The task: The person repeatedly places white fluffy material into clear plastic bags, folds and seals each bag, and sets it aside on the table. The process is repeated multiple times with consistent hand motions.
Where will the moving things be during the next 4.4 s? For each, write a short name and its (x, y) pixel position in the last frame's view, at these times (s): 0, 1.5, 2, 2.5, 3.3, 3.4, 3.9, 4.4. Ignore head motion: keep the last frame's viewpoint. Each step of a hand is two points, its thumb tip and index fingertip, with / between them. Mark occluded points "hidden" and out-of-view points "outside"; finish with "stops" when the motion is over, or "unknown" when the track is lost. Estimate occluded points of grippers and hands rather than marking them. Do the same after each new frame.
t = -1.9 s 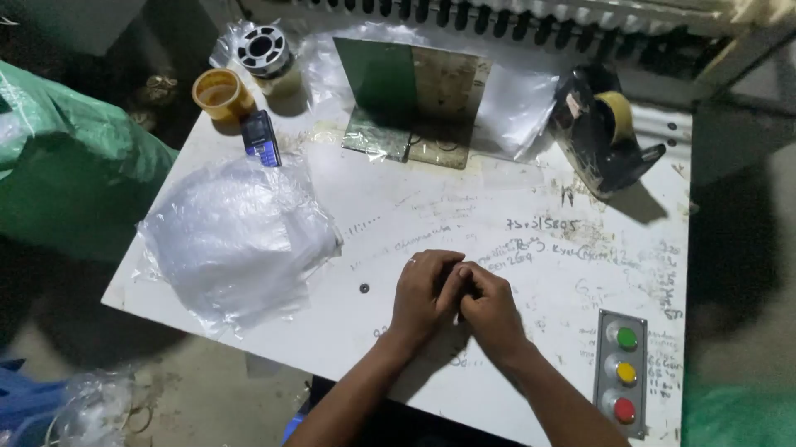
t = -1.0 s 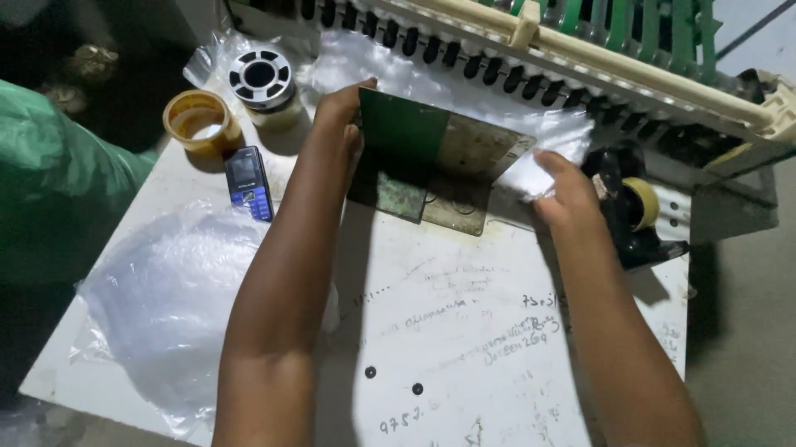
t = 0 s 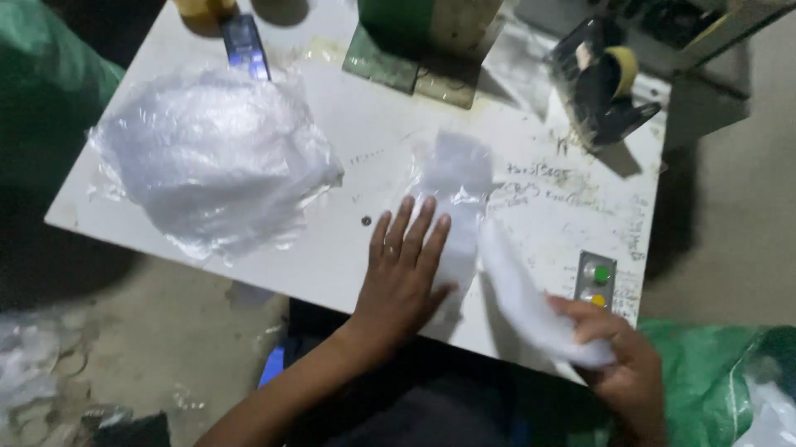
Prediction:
stack of translucent white plastic bags: (532, 304) (460, 332) (510, 332) (504, 331) (475, 335) (461, 343) (442, 337) (438, 334)
clear plastic packing bag: hidden hidden (262, 199) (296, 224) (308, 250) (317, 261) (387, 309) (401, 310)
left hand: (454, 284)/(446, 219) (459, 352)/(451, 309) (290, 221)/(268, 222) (312, 236)/(309, 233) (325, 265)/(306, 273) (340, 274)/(335, 275) (399, 309)/(399, 322) (437, 325)/(428, 317)
right hand: (563, 357)/(576, 345) (478, 374)/(477, 344) (504, 342)/(504, 322) (495, 341)/(508, 317) (469, 350)/(484, 323) (458, 355)/(472, 333) (443, 354)/(452, 329) (456, 344)/(453, 308)

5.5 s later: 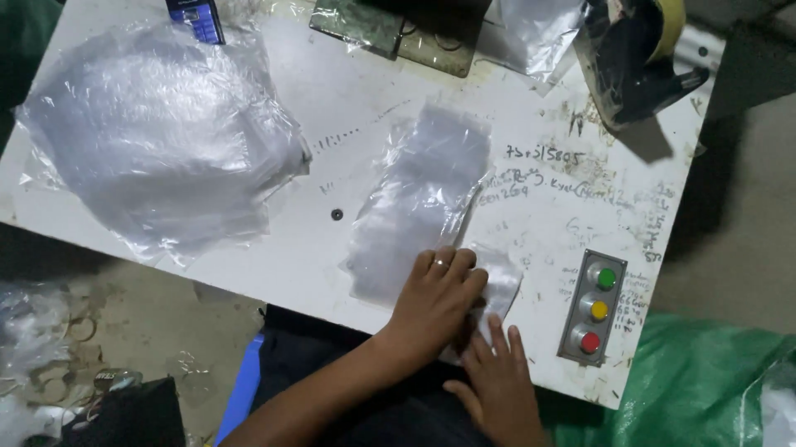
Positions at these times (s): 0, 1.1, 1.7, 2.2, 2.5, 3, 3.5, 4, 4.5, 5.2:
stack of translucent white plastic bags: (490, 292) (466, 353) (500, 294) (507, 282) (526, 301) hidden hidden hidden hidden hidden
stack of translucent white plastic bags: (420, 199) (420, 199) (420, 199) (420, 199) (420, 199) (420, 199) (421, 211) (465, 199) (425, 371) (463, 292)
clear plastic packing bag: (490, 292) (466, 353) (500, 294) (507, 282) (526, 301) hidden hidden hidden hidden hidden
left hand: (465, 287)/(470, 285) (474, 334)/(473, 325) (512, 332)/(505, 338) (522, 322)/(515, 331) (533, 324)/(538, 321) (482, 290)/(478, 285) (395, 180)/(380, 154) (446, 235)/(399, 229) (405, 396)/(360, 414) (418, 322)/(386, 283)
right hand: (444, 382)/(459, 348) (511, 327)/(521, 312) (724, 51)/(714, 78) (634, 250)/(616, 276) (540, 311)/(537, 327) (654, 436)/(665, 427) (394, 313)/(410, 260) (453, 292)/(535, 226) (496, 346)/(497, 311) (489, 309)/(485, 294)

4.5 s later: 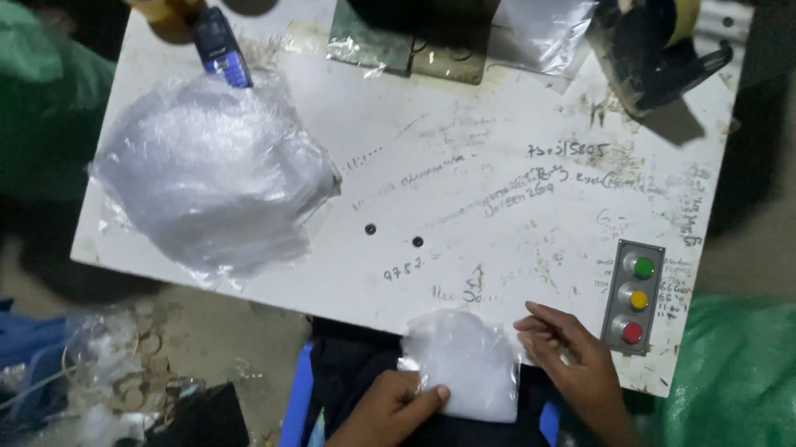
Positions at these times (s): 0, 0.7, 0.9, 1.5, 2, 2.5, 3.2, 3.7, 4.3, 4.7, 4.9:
stack of translucent white plastic bags: (463, 366) (494, 288) (463, 293) (532, 291) (517, 300) (496, 313) (454, 309) (437, 313) (425, 304) (436, 279) (428, 293)
clear plastic packing bag: hidden hidden hidden (240, 205) (297, 228) (274, 220) (429, 311) (431, 291) (419, 276) (432, 263) (436, 297)
left hand: (445, 391)/(405, 409) (451, 322)/(419, 289) (457, 305)/(462, 305) (269, 231)/(260, 232) (303, 242)/(306, 240) (253, 245)/(241, 227) (403, 272)/(416, 287) (431, 312)/(421, 308) (474, 291)/(461, 304) (443, 266)/(442, 264) (561, 357)/(522, 354)
right hand: (530, 339)/(529, 304) (520, 305)/(515, 289) (463, 330)/(465, 294) (505, 304)/(522, 270) (491, 309)/(509, 280) (480, 328)/(495, 300) (454, 321)/(457, 290) (452, 333)/(456, 311) (441, 329)/(440, 318) (462, 313)/(450, 270) (486, 295)/(475, 269)

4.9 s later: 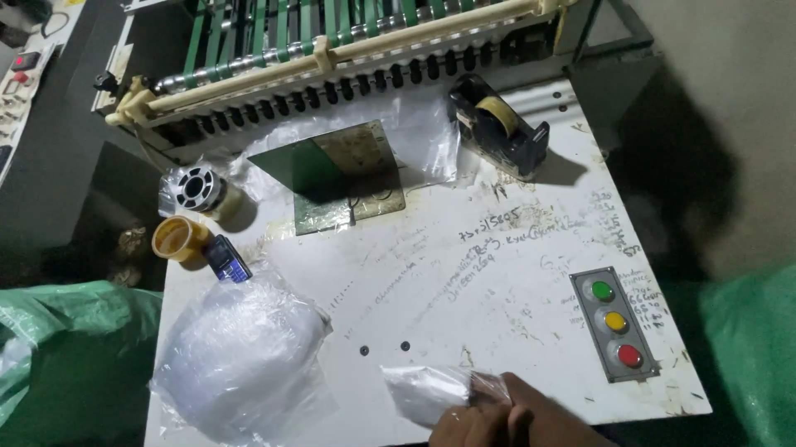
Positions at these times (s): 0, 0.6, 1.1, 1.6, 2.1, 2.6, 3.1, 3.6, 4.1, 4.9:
stack of translucent white plastic bags: (438, 391) (473, 355) (473, 383) (450, 377) (480, 421) (475, 421) (426, 367) (430, 365) (446, 353) (496, 357)
clear plastic packing bag: (429, 391) (473, 355) (473, 383) (450, 370) (480, 421) (475, 421) (426, 367) (430, 365) (446, 353) (496, 357)
left hand: (527, 404)/(510, 416) (470, 374)/(453, 345) (449, 370)/(454, 377) (425, 368)/(431, 353) (451, 397)/(448, 386) (454, 401)/(446, 402) (434, 393)/(430, 401) (452, 395)/(447, 399) (467, 377)/(464, 380) (461, 381)/(446, 353)
right hand: (483, 373)/(467, 353) (478, 379)/(474, 350) (479, 413)/(476, 355) outside/(448, 399) (472, 394)/(465, 376) (468, 391)/(473, 385) (515, 117)/(533, 122) (549, 183)/(558, 192) (472, 359)/(477, 374) (528, 364)/(525, 345)

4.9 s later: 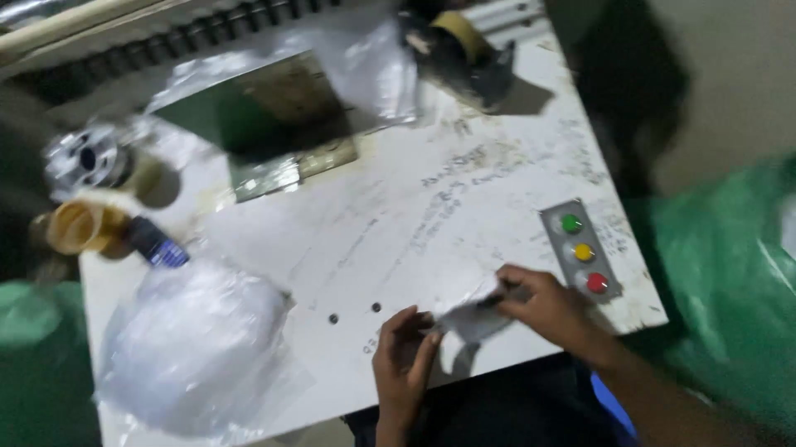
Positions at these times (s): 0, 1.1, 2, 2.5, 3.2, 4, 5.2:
stack of translucent white plastic bags: (367, 72) (367, 72) (367, 72) (367, 72) (398, 88) (484, 360) (518, 331)
stack of translucent white plastic bags: (193, 81) (193, 81) (193, 81) (193, 81) (93, 137) (393, 285) (397, 272)
left hand: (435, 336)/(417, 310) (397, 292)/(377, 272) (414, 291)/(393, 271) (239, 199)/(249, 192) (150, 114)/(101, 122) (436, 347)/(384, 325) (481, 376)/(479, 383)
right hand: (498, 306)/(494, 289) (400, 264)/(395, 260) (399, 266)/(395, 263) (412, 159)/(430, 135) (404, 100)/(443, 72) (555, 407)/(526, 381) (508, 361)/(502, 343)

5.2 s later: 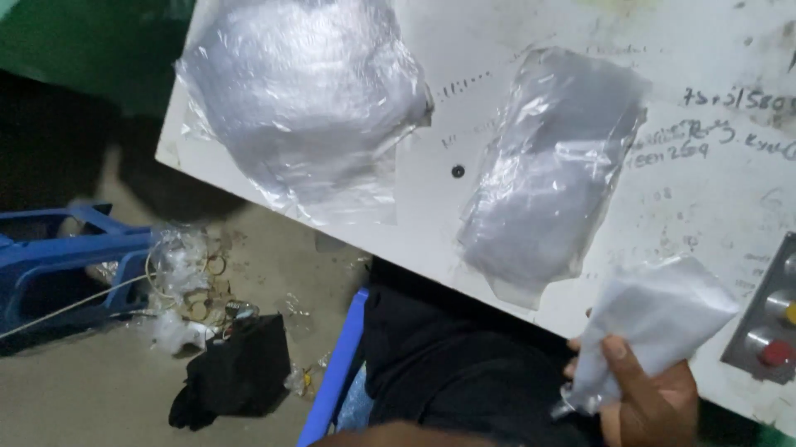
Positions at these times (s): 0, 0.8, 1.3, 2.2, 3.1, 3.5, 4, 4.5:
stack of translucent white plastic bags: (647, 329) (665, 339) (651, 346) (649, 353) (705, 287) (658, 214) (711, 287) (660, 291)
clear plastic packing bag: hidden (353, 152) (379, 169) (432, 203) (482, 122) (607, 185) (671, 253) (656, 254)
left hand: (539, 331)/(528, 334) (363, 189)/(357, 192) (403, 199)/(388, 193) (417, 164)/(397, 185) (484, 90)/(460, 106) (590, 129)/(577, 168) (683, 236)/(656, 247) (688, 250)/(669, 265)
right hand: (604, 345)/(598, 323) (639, 340)/(667, 311) (620, 341)/(654, 318) (609, 346)/(644, 325) (681, 290)/(687, 272) (660, 233)/(662, 207) (687, 296)/(682, 258) (640, 314)/(642, 277)

